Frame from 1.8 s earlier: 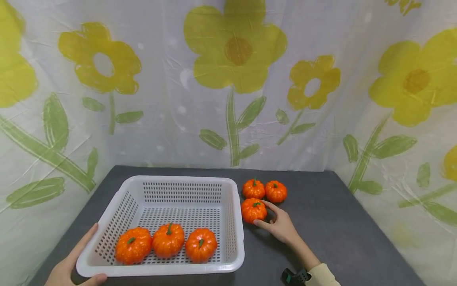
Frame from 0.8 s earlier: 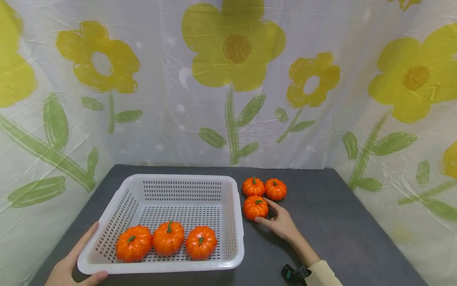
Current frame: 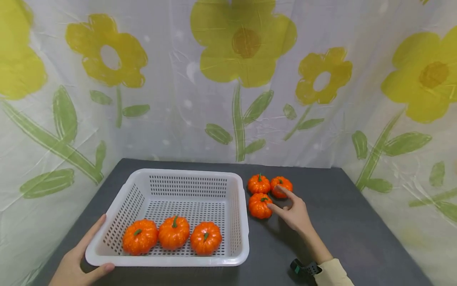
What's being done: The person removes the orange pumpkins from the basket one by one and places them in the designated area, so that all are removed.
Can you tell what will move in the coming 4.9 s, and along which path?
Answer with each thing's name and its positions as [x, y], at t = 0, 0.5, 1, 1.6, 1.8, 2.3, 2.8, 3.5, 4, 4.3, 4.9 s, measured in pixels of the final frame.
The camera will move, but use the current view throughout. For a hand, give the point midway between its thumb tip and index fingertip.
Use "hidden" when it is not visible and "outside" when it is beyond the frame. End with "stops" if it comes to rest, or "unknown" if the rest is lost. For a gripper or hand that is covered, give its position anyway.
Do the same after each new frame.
small orange pumpkin: [206, 238] [206, 238] [206, 238] [206, 238] [206, 238] [206, 238] [206, 238] [206, 240] [203, 235] [205, 229] [207, 214]
right hand: [267, 195] [253, 177] [230, 158] [190, 156] [179, 162] [187, 211] [202, 228] [204, 231] [202, 226] [204, 220] [208, 208]

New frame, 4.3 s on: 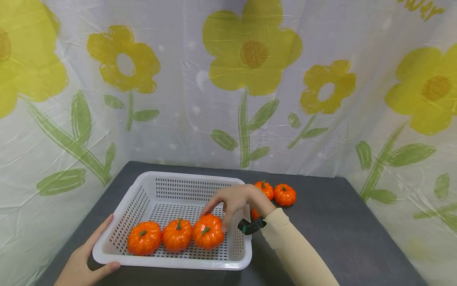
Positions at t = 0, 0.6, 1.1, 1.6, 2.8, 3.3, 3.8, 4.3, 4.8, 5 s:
small orange pumpkin: [208, 232] [211, 217] [218, 206] [232, 197] [296, 202] [297, 210] [290, 214] stops
right hand: [207, 223] [212, 211] [220, 202] [234, 196] [295, 204] [296, 211] [290, 214] stops

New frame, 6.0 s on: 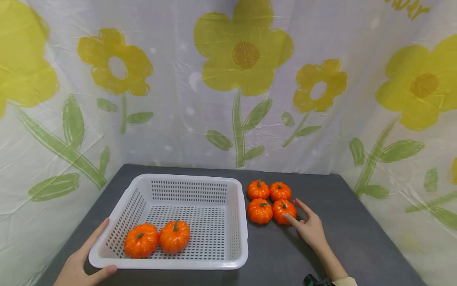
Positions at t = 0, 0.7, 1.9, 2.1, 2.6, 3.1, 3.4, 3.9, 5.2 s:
right hand: [286, 206] [267, 182] [198, 150] [186, 153] [171, 169] [164, 189] [163, 210] [170, 228] [175, 228]

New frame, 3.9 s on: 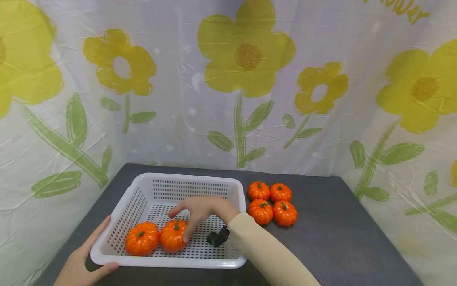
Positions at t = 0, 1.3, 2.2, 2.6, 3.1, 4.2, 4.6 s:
small orange pumpkin: [175, 236] [175, 235] [171, 218] [180, 209] [198, 196] [243, 194] [258, 200]
right hand: [171, 227] [176, 228] [173, 212] [181, 205] [199, 194] [245, 195] [260, 202]

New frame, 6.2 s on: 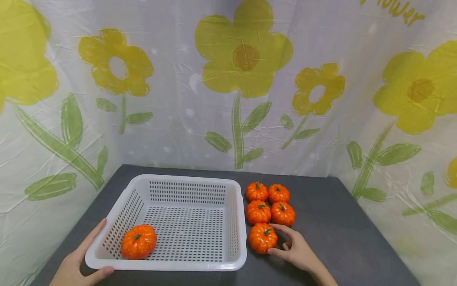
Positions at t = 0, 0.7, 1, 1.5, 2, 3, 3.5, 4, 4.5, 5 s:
right hand: [263, 237] [263, 236] [263, 235] [266, 230] [270, 219] [235, 184] [210, 176] [182, 172] [164, 171] [151, 180]

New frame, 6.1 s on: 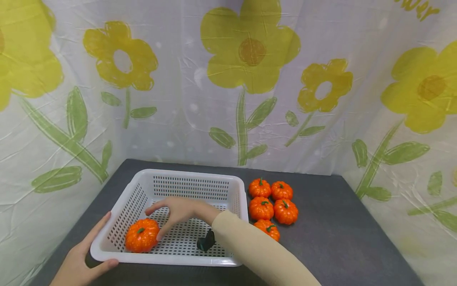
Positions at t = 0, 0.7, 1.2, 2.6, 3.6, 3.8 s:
small orange pumpkin: [142, 236] [142, 236] [143, 229] [145, 205] [201, 199] [211, 202]
right hand: [147, 225] [144, 229] [146, 222] [149, 201] [204, 197] [214, 199]

